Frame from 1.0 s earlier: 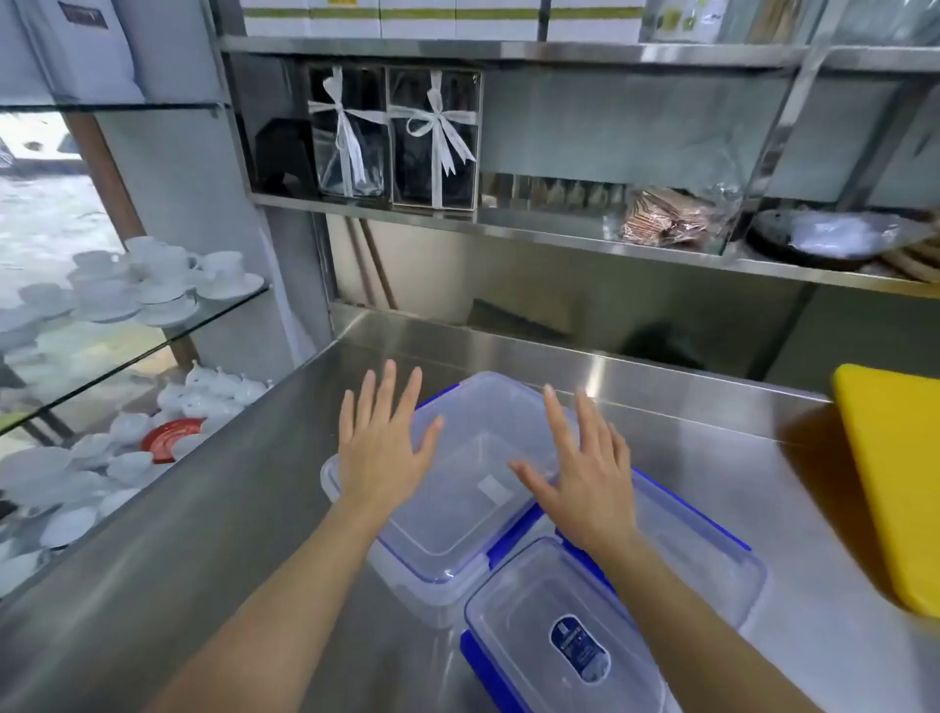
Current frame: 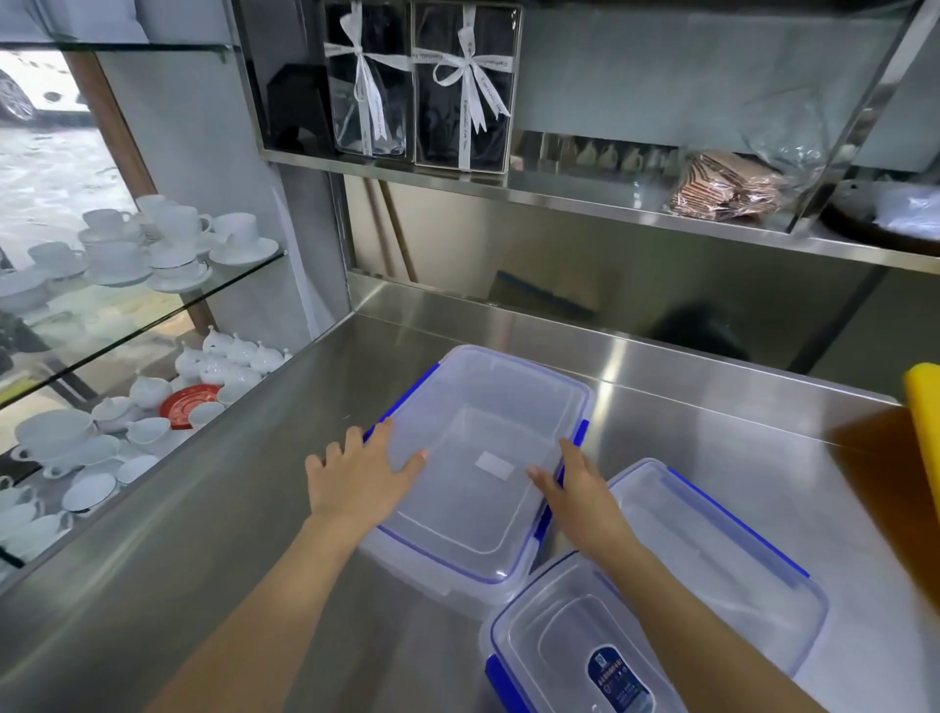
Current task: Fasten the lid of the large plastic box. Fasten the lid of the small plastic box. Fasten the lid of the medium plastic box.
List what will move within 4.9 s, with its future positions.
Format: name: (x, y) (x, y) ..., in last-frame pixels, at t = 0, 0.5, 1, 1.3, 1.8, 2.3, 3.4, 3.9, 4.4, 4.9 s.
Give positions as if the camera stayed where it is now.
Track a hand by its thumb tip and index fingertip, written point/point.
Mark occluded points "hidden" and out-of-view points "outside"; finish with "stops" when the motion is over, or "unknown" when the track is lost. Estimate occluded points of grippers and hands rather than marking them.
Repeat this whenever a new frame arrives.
large clear plastic box with blue clips: (470, 470) (464, 442) (478, 379) (479, 376) (471, 381) stops
small clear plastic box with blue clips: (708, 566) (708, 566) (708, 566) (708, 566) (687, 577) (667, 542) (659, 428) (657, 413) stops
left hand: (421, 447)/(385, 417) (429, 561)/(426, 448) (453, 438)/(449, 392) (452, 433)/(446, 394) (600, 519)/(566, 523) (651, 568)/(619, 500) (656, 495)/(641, 426) (637, 482)/(645, 418) (589, 546)/(556, 488) (568, 698)/(479, 561)
right hand: (530, 463)/(554, 439) (458, 570)/(448, 479) (482, 449)/(478, 395) (481, 447)/(481, 393) (640, 491)/(648, 432) (697, 524)/(721, 482) (673, 472)/(688, 444) (670, 452)/(691, 431) (650, 555)/(658, 531) (643, 681)/(646, 620)

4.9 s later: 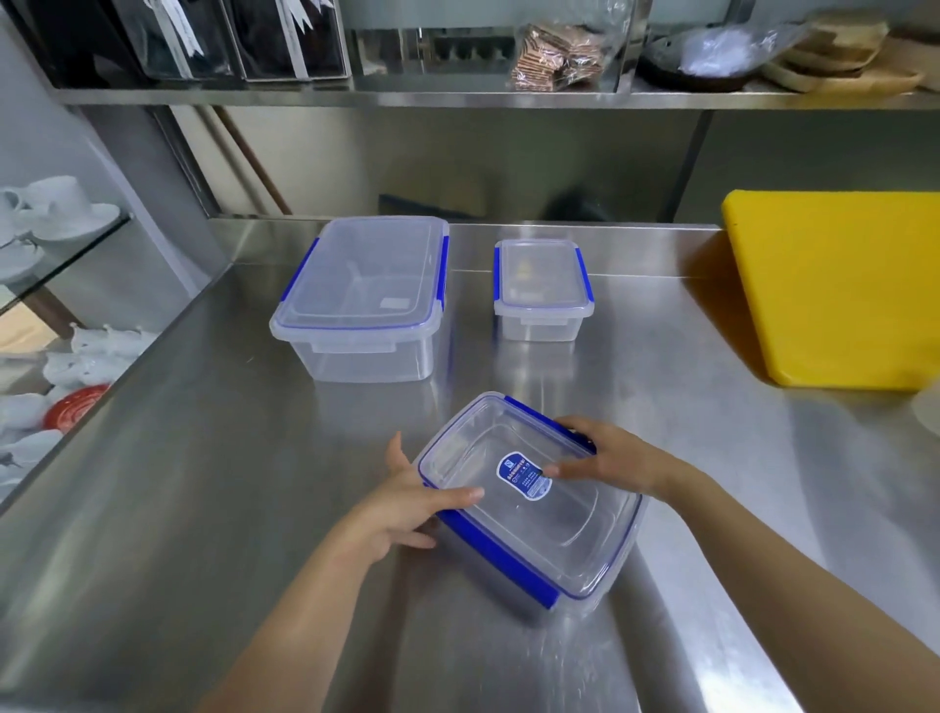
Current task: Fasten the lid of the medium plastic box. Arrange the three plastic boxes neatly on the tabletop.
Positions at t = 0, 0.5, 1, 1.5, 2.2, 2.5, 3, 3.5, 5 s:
medium clear plastic box with blue label: (529, 495) (564, 465) (613, 455) (670, 380) (652, 292) (653, 291) (689, 291) stops
left hand: (486, 494)/(401, 430) (563, 497)/(494, 428) (630, 560)/(571, 416) (646, 432)/(639, 416) (646, 354)/(634, 288) (656, 354)/(634, 288) (693, 357)/(672, 294) (577, 273)/(550, 245) (337, 297)/(310, 281)
right hand: (539, 463)/(542, 430) (585, 455)/(633, 452) (625, 549)/(625, 441) (688, 433)/(692, 384) (669, 319)/(670, 292) (669, 318)/(672, 291) (710, 317)/(714, 291) (628, 299)/(638, 276) (375, 320)/(424, 282)

